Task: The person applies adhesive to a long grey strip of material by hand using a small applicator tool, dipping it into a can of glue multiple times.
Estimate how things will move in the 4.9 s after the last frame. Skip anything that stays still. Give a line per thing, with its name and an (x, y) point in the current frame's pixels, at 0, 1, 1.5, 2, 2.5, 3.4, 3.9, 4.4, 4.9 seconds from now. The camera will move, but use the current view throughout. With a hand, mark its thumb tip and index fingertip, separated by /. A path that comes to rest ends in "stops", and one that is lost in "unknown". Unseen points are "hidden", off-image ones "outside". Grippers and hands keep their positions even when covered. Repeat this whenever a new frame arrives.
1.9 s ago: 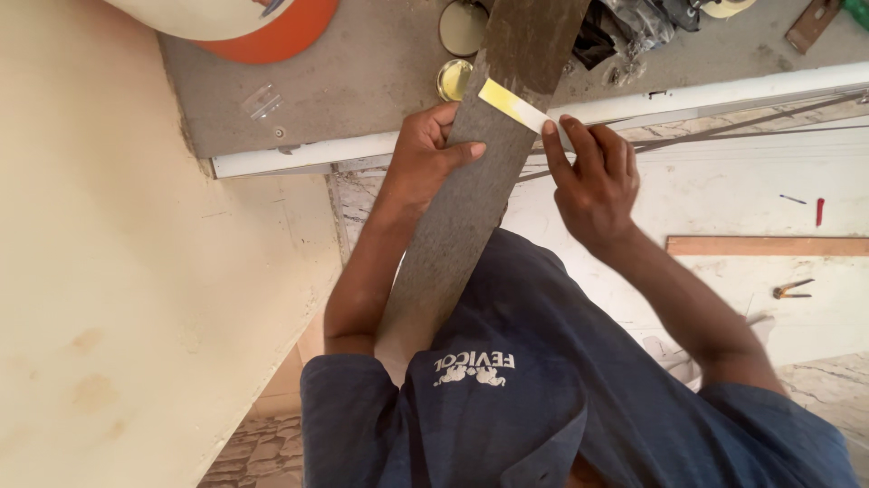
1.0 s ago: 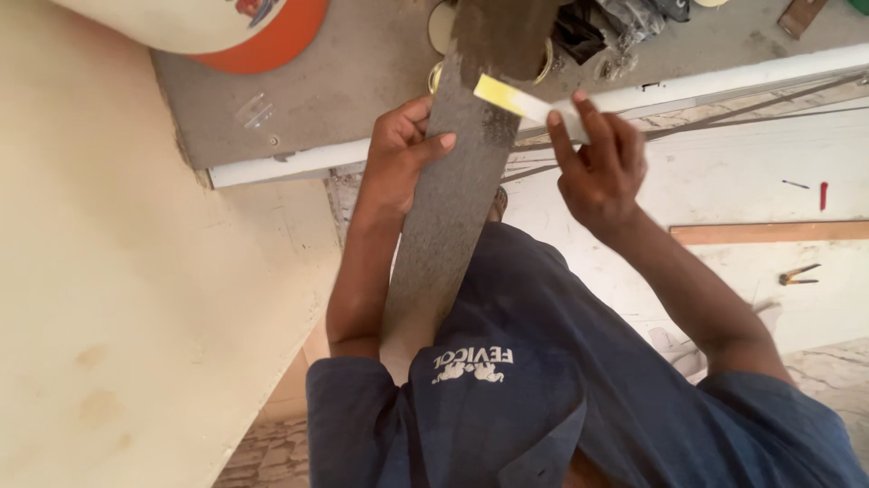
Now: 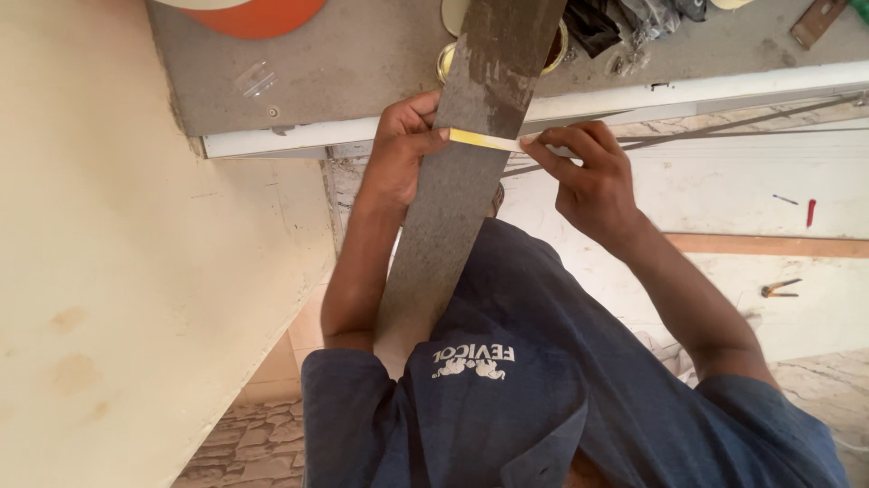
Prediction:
long grey laminate strip: (467, 163) (484, 157) (482, 161) (428, 152) (416, 131) (347, 108) (350, 112) (380, 101) (385, 106)
thin flat glue applicator: (497, 142) (568, 103) (557, 62) (633, 73) (662, 42) (567, 33) (606, 27) (587, 48) (577, 62)
left hand: (453, 134)/(468, 96) (469, 136)/(482, 95) (473, 134)/(484, 94) (409, 127)/(403, 81) (383, 167)/(386, 143) (339, 194)/(327, 170) (341, 191)/(325, 165) (357, 183)/(348, 157) (363, 185)/(352, 157)
right hand: (569, 157)/(528, 145) (612, 125)/(593, 112) (616, 116)/(583, 83) (665, 102)/(684, 76) (700, 56)/(698, 49) (616, 27)/(619, 38) (657, 29)/(640, 26) (609, 79)/(601, 77) (590, 96)/(587, 74)

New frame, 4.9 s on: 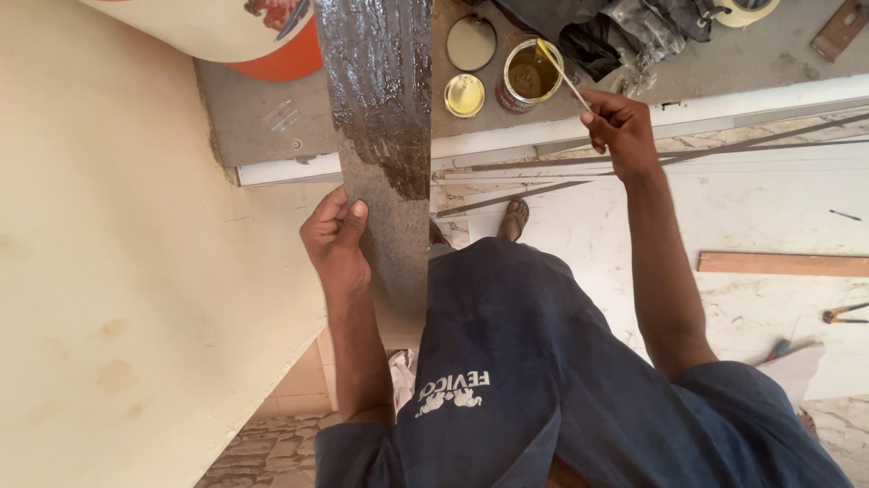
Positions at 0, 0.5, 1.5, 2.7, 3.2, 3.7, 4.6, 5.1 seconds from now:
long grey laminate strip: (384, 133) (396, 138) (434, 155) (475, 161) (471, 154) (472, 147) (473, 145) (479, 144)
thin flat glue applicator: (569, 83) (578, 84) (568, 79) (503, 137) (503, 129) (512, 174) (551, 65) (551, 61)
left hand: (366, 205)/(356, 180) (372, 198)/(368, 176) (407, 165)/(411, 139) (444, 182)/(449, 149) (450, 193)/(446, 128) (446, 193)/(440, 140) (445, 182)/(450, 146) (451, 183)/(455, 145)
right hand: (584, 114)/(580, 93) (588, 114)/(567, 104) (585, 127)/(578, 86) (551, 172)/(516, 146) (557, 170)/(523, 144) (530, 186)/(522, 201) (588, 93)/(567, 67) (589, 83)/(564, 58)

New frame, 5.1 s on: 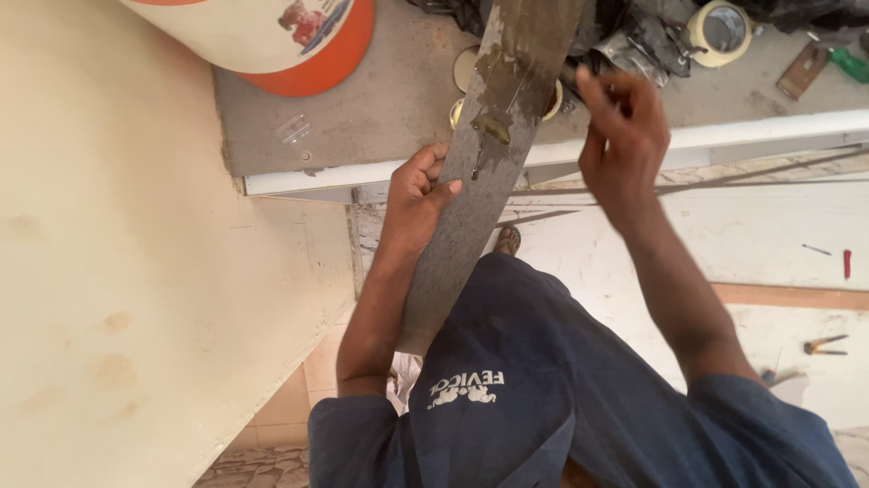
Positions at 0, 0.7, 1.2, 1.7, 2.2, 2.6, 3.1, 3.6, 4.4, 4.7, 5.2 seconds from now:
long grey laminate strip: (489, 146) (497, 146) (502, 144) (507, 146) (508, 152) (511, 145) (540, 142) (532, 146) (551, 101) (544, 107) (559, 110)
thin flat glue applicator: (559, 70) (532, 73) (544, 45) (544, 87) (533, 97) (530, 119) (564, 142) (541, 133) (621, 60) (680, 13) (589, 103)
left hand: (460, 183)/(466, 146) (465, 184)/(472, 145) (469, 184)/(475, 140) (475, 178)/(479, 145) (481, 168)/(484, 134) (473, 185)/(483, 144) (484, 194)/(498, 166) (485, 186)/(495, 167) (513, 126)/(515, 114) (507, 132)/(520, 102) (521, 132)/(533, 98)
right hand: (594, 93)/(572, 67) (580, 89)/(547, 71) (601, 69)/(561, 54) (595, 107)/(564, 99) (591, 127)/(557, 109) (594, 158)/(557, 132) (599, 164)/(573, 134) (587, 156)/(557, 138) (662, 100)/(648, 74) (724, 64)/(697, 39) (640, 146)/(613, 120)

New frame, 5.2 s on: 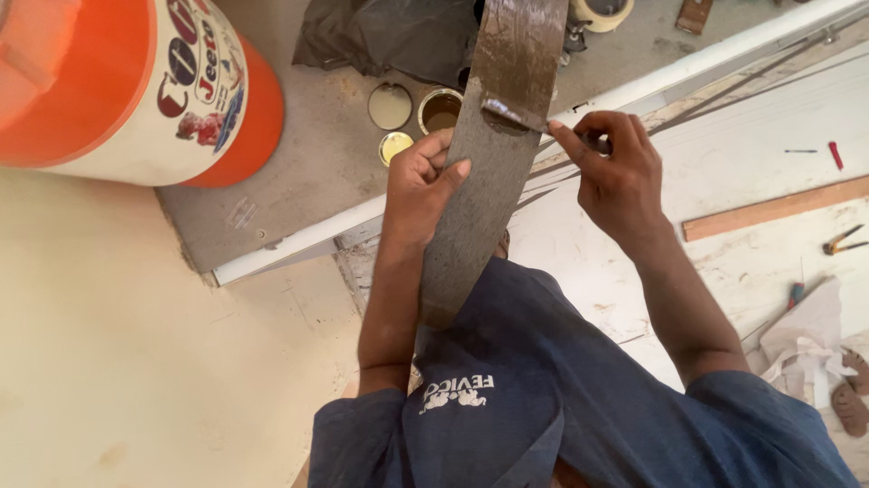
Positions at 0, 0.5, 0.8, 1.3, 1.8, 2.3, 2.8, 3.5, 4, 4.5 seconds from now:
long grey laminate strip: (497, 133) (538, 146) (541, 145) (544, 149) (530, 157) (545, 158) (525, 155) (521, 158) (515, 157) (530, 163)
thin flat glue applicator: (524, 118) (577, 124) (555, 112) (531, 122) (529, 130) (498, 146) (528, 162) (613, 49) (545, 158) (579, 123)
left hand: (468, 163)/(471, 128) (486, 204)/(493, 188) (495, 196)/(501, 183) (501, 197)/(503, 174) (499, 193)/(505, 171) (508, 191)/(511, 169) (495, 187)/(498, 167) (491, 182)/(491, 151) (491, 178)/(492, 161) (491, 194)/(498, 165)
right hand: (585, 145)/(551, 129) (621, 148)/(594, 126) (598, 150)/(572, 132) (565, 139)/(544, 123) (574, 158)/(550, 148) (561, 144)/(534, 131) (583, 183)/(555, 173) (667, 81)/(632, 59) (592, 180)/(568, 171) (633, 171)/(610, 138)

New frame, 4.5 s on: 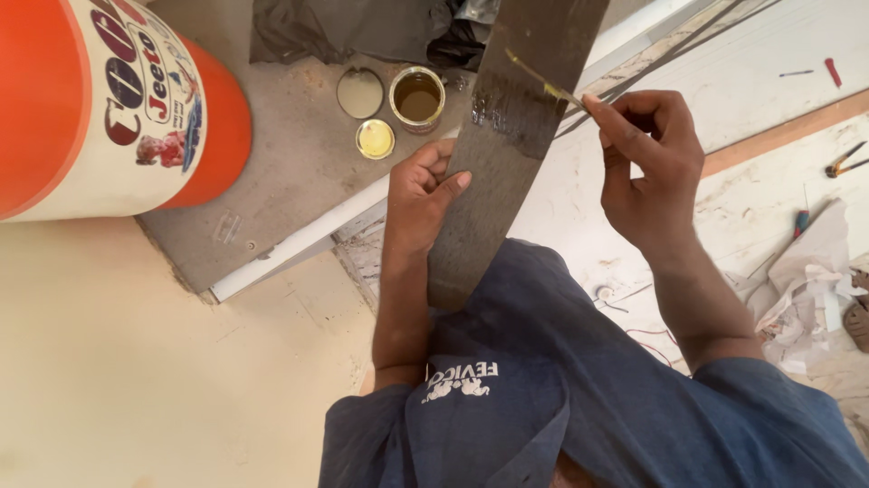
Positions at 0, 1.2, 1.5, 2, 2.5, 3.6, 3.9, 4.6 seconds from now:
long grey laminate strip: (508, 136) (518, 138) (501, 137) (491, 130) (488, 135) (517, 124) (504, 136) (528, 139)
thin flat glue applicator: (554, 88) (517, 97) (491, 171) (525, 148) (504, 142) (534, 84) (506, 174) (533, 98)
left hand: (470, 174)/(474, 142) (479, 195)/(485, 169) (466, 189)/(469, 166) (459, 181)/(460, 154) (457, 189)/(454, 152) (476, 180)/(474, 142) (472, 180)/(472, 149) (486, 220)/(489, 190)
right hand: (618, 135)/(589, 102) (576, 131)/(542, 108) (555, 181)/(522, 169) (569, 164)/(561, 150) (563, 153)/(525, 147) (613, 114)/(563, 94) (565, 187)/(535, 177) (586, 134)/(566, 112)

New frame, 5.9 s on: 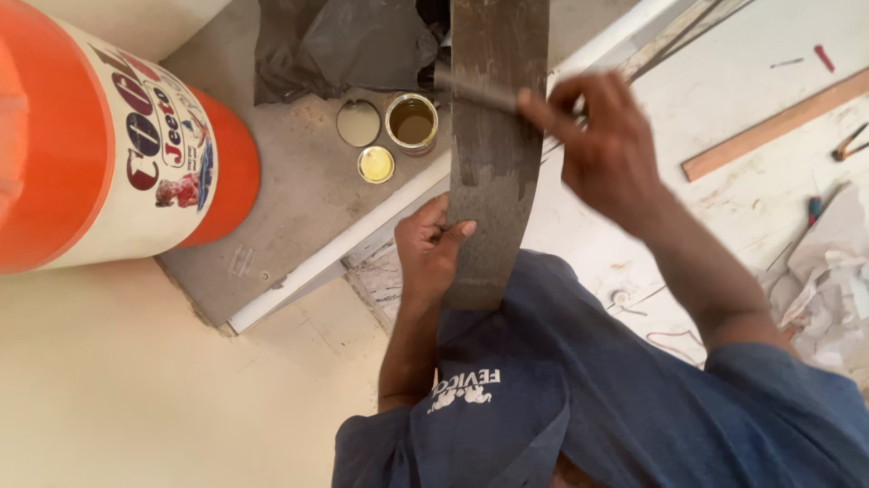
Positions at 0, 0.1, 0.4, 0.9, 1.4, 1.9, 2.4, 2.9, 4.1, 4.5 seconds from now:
long grey laminate strip: (497, 138) (494, 140) (494, 146) (514, 135) (505, 132) (506, 141) (506, 150) (493, 158) (351, 137) (212, 250)
thin flat glue applicator: (492, 95) (492, 138) (517, 73) (518, 126) (461, 155) (500, 147) (510, 207) (488, 196) (649, 152) (567, 132)
left hand: (471, 222)/(468, 187) (469, 223)/(466, 190) (468, 222)/(461, 187) (479, 222)/(477, 200) (473, 225)/(471, 195) (475, 236)/(473, 208) (476, 228)/(473, 198) (477, 225)/(470, 193) (377, 273)/(345, 248) (330, 323)/(302, 306)
right hand: (560, 114)/(519, 102) (553, 149)/(516, 141) (588, 81)/(551, 65) (584, 119)/(543, 112) (542, 143)/(494, 144) (574, 161)/(527, 152) (572, 215)/(543, 204) (561, 210)/(526, 201) (639, 175)/(644, 156) (577, 151)/(569, 136)

